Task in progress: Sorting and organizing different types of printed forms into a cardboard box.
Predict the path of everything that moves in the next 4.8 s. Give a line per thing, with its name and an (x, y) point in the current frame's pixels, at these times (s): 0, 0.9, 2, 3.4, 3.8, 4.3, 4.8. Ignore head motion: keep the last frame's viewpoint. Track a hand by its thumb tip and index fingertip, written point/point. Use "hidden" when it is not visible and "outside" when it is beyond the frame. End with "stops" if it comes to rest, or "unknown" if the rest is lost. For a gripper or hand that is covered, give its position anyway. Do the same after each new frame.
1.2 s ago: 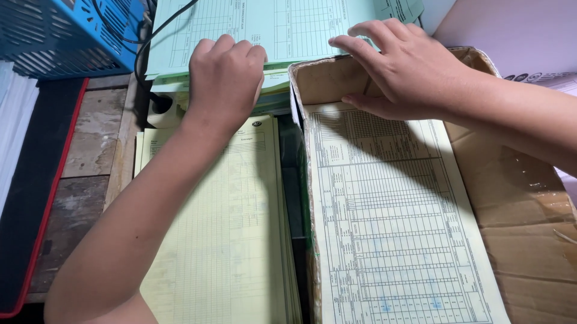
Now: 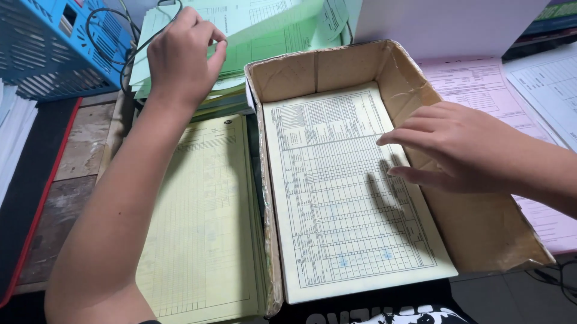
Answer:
light green printed form: (252, 25) (411, 154) (416, 160) (400, 165) (400, 165) (401, 163) (426, 153)
left hand: (222, 42)/(217, 45) (388, 202)/(365, 201) (363, 232)/(360, 239) (368, 281)/(370, 231) (371, 293)/(382, 239) (409, 302)/(418, 248) (393, 222)/(391, 131)
right hand: (396, 177)/(382, 142) (539, 118)/(520, 124) (500, 255)/(465, 233) (498, 277)/(447, 218) (495, 276)/(446, 217) (489, 273)/(451, 218) (570, 230)/(534, 188)

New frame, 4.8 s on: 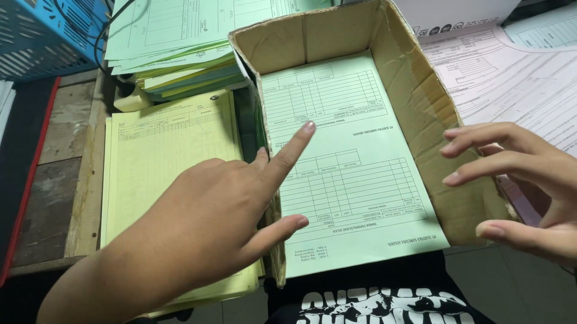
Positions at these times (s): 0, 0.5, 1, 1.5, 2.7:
left hand: (305, 222)/(308, 124) (313, 255)/(327, 216) (322, 215)/(345, 179) (413, 200)/(473, 143) (523, 186)/(439, 167)
right hand: (478, 228)/(450, 183) (427, 256)/(411, 196) (542, 158)/(523, 125) (480, 178)/(463, 146) (524, 184)/(523, 148)

